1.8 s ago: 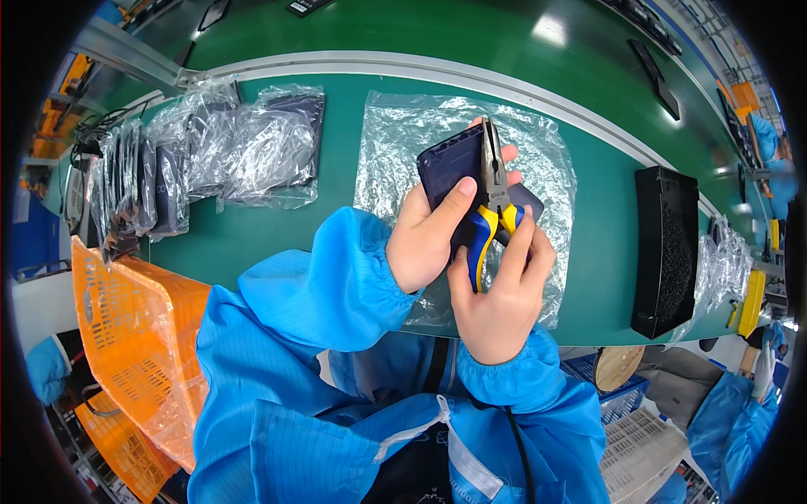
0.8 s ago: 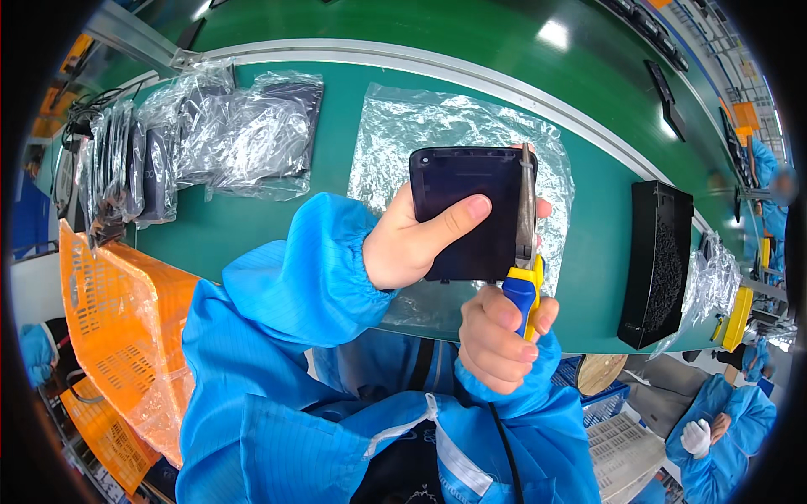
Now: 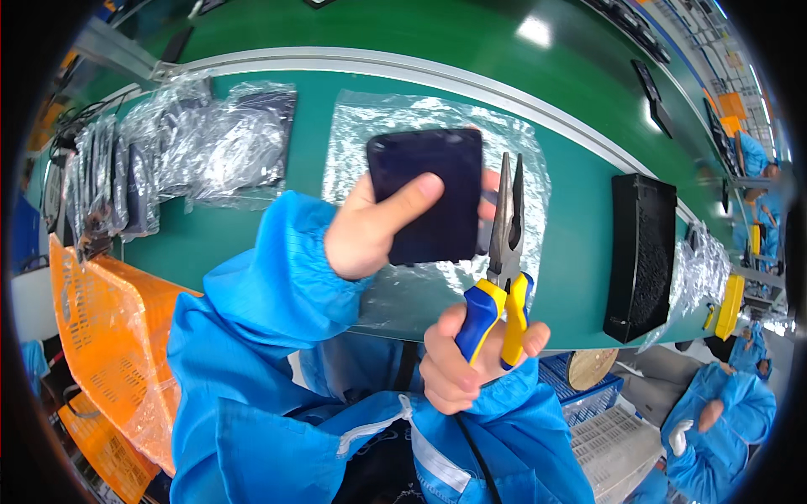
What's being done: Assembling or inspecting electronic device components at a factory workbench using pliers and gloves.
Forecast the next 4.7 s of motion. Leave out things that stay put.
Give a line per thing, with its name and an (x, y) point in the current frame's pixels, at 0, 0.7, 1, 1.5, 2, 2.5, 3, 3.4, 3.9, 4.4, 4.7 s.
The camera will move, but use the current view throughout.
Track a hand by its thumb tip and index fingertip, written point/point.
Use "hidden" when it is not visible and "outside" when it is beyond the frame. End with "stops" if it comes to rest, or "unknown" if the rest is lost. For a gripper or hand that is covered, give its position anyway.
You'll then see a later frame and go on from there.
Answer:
needle-nose pliers with blue and yellow handles: (503, 271) (575, 225) stops
dark navy FUDO device cover: (429, 195) (436, 213) (452, 220) (452, 216) (418, 232) (452, 276) (470, 287) (471, 283) (469, 283) (453, 251) (466, 248)
left hand: (442, 173)/(469, 140) (439, 170)/(465, 159) (463, 186)/(492, 173) (451, 192)/(472, 181) (411, 172)/(426, 181) (451, 231)/(465, 215) (472, 261)/(484, 202) (474, 259)/(493, 211) (473, 256)/(490, 214) (432, 218)/(445, 180) (429, 235)/(441, 189)
right hand: (539, 349)/(435, 317) (553, 243)/(597, 232) (643, 263)/(649, 259) (651, 266)/(653, 274) (647, 253)/(648, 260) (538, 216)/(538, 194) (501, 227)/(496, 218) (508, 231)/(503, 225) (505, 235)/(501, 226) (476, 250)/(485, 210) (493, 242)/(513, 209)

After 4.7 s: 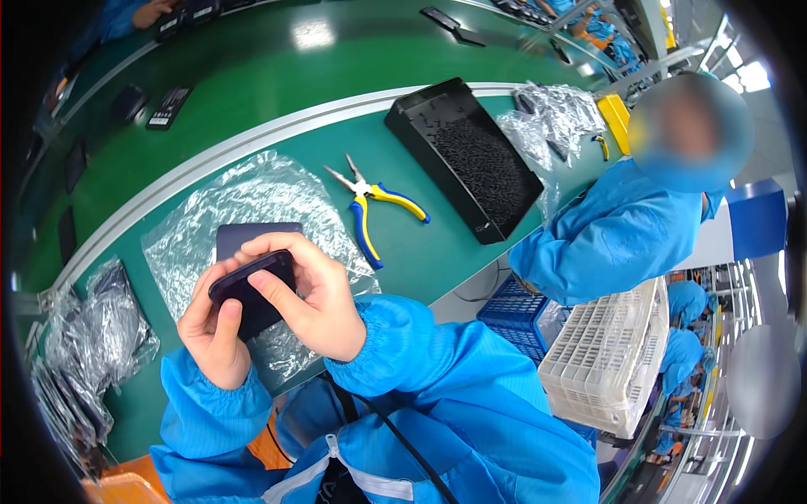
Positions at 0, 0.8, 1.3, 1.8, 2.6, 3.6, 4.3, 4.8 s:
needle-nose pliers with blue and yellow handles: (366, 194) (366, 194) (366, 194) (358, 194) (318, 281) (318, 302) (352, 323) (374, 355)
dark navy FUDO device cover: (256, 292) (290, 287) (281, 283) (269, 294) (284, 276) (296, 275) (313, 283) (344, 308)
left hand: (232, 302)/(221, 264) (273, 298)/(247, 247) (263, 290)/(240, 243) (249, 303)/(223, 258) (269, 286)/(237, 238) (284, 297)/(248, 248) (299, 316)/(271, 267) (315, 340)/(298, 292)
right hand: (260, 277)/(255, 242) (344, 235)/(381, 189) (386, 222)/(414, 193) (344, 235)/(396, 185) (339, 323)/(346, 265) (343, 343)/(338, 292) (402, 325)/(346, 365) (400, 328)/(402, 411)

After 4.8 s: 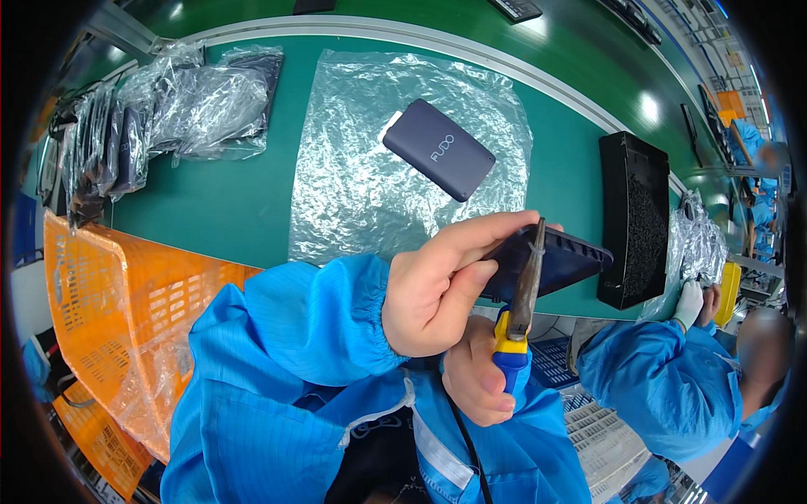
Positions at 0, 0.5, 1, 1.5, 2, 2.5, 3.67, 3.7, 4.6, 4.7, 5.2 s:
needle-nose pliers with blue and yellow handles: (518, 321) (499, 292) (570, 218) (545, 210) stops
dark navy FUDO device cover: (542, 261) (524, 218) (466, 188) (361, 222) (369, 230) (398, 212) (444, 149) (441, 150) (412, 196) (419, 195) (445, 182)
left hand: (484, 268)/(509, 213) (469, 232)/(492, 175) (422, 188)/(427, 131) (372, 156)/(434, 143) (361, 168)/(417, 168) (395, 172)/(448, 160) (358, 166)/(386, 140) (355, 167)/(382, 133) (401, 168)/(404, 110) (441, 212)/(410, 112) (462, 242)/(417, 113)
right hand: (538, 314)/(499, 389) (550, 292)/(458, 336) (546, 245)/(581, 223) (523, 229)/(569, 208) (429, 303)/(427, 300) (434, 282)/(420, 289) (467, 244)/(450, 237) (464, 245)/(448, 238) (458, 271)/(439, 267) (458, 270)/(440, 268) (465, 257)/(450, 254)

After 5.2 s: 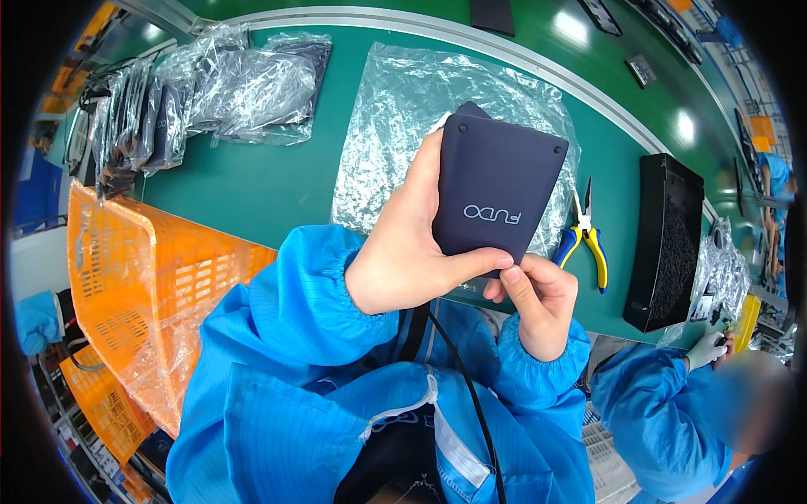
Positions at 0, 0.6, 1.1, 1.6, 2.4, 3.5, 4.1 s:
dark navy FUDO device cover: (497, 193) (503, 196) (496, 168) outside outside stops
dark navy FUDO device cover: (469, 113) (469, 113) (469, 113) (469, 113) (497, 150) (456, 149) (481, 150)
left hand: (505, 254)/(472, 119) (469, 173)/(487, 147) (450, 138)/(534, 150) outside (483, 12)/outside (456, 123)/(475, 108) (454, 142)/(466, 110)
right hand: (505, 268)/(491, 263) (505, 265)/(489, 263) (503, 240)/(477, 241) (478, 241)/(474, 224) (505, 196)/(534, 159) (678, 243)/(682, 241) (683, 275)/(685, 274)

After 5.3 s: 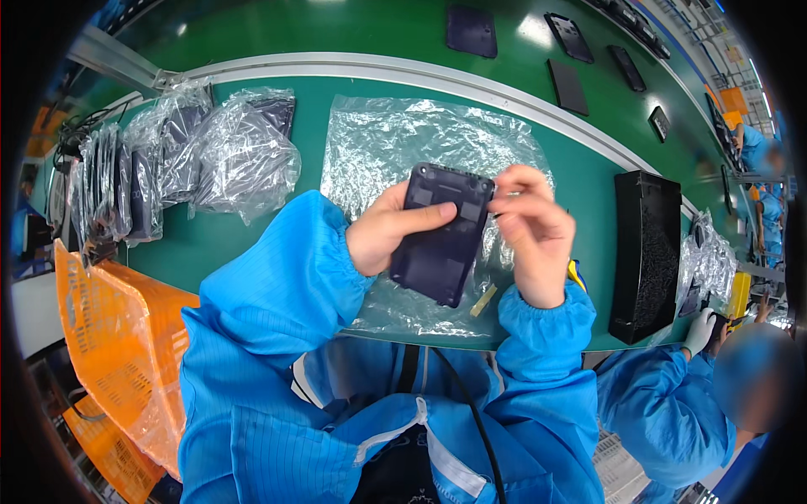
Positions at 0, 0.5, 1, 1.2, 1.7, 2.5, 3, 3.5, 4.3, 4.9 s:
needle-nose pliers with blue and yellow handles: (574, 267) (574, 267) (574, 267) (574, 267) (574, 267) (574, 267) (574, 267) (560, 260) (456, 213) (456, 223)
dark navy FUDO device cover: (441, 233) (439, 236) (444, 244) (443, 246) (448, 247) (443, 225) (426, 209) (424, 208) (421, 206) (412, 200)
left hand: (453, 206)/(465, 191) (450, 208)/(465, 201) (460, 225)/(478, 209) (459, 226)/(476, 208) (463, 227)/(477, 205) (449, 202)/(468, 187) (435, 177)/(452, 155) (429, 177)/(445, 149) (428, 174)/(448, 146) (434, 181)/(441, 137)
right hand: (489, 221)/(490, 205) (491, 211)/(496, 195) (494, 210)/(493, 198) (491, 213)/(490, 204) (491, 206)/(477, 199) (481, 213)/(478, 170) (525, 310)/(587, 276) (516, 310)/(576, 267) (440, 271)/(487, 220) (446, 277)/(457, 245)

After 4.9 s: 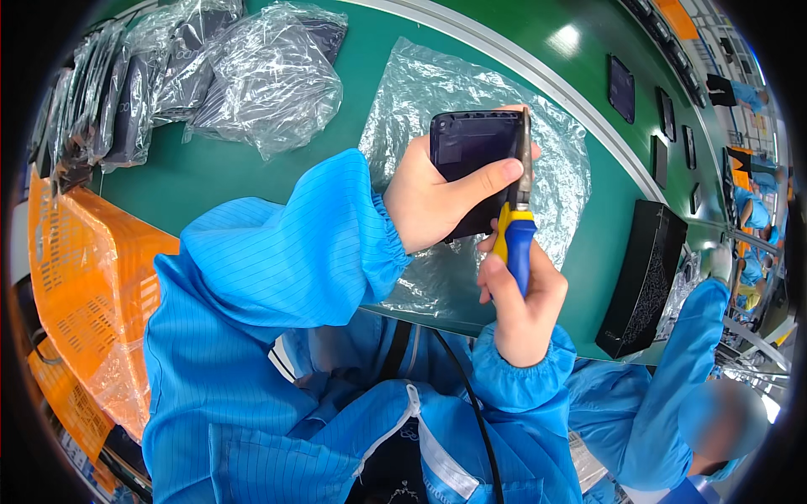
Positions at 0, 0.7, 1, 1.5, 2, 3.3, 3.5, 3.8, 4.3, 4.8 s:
needle-nose pliers with blue and yellow handles: (518, 212) (536, 227) (533, 235) (522, 218) (578, 226) stops
dark navy FUDO device cover: (475, 174) (487, 184) (490, 186) (480, 180) (481, 183) (499, 208) (498, 219) (500, 232) (479, 254) (449, 237)
left hand: (509, 162)/(518, 117) (516, 155)/(533, 128) (521, 158)/(541, 136) (512, 152)/(531, 132) (512, 150)/(522, 137) (508, 177)/(523, 175) (502, 173)/(522, 172) (513, 185)/(528, 177) (507, 209)/(536, 202) (483, 196)/(528, 177)
right hand: (486, 264)/(495, 231) (562, 287)/(497, 267) (556, 297)/(540, 295) (555, 284)/(461, 241) (551, 246)/(591, 239) (644, 288)/(647, 284) (643, 293)/(646, 290) (647, 295)/(649, 299) (634, 270)/(640, 263) (521, 218)/(535, 206)

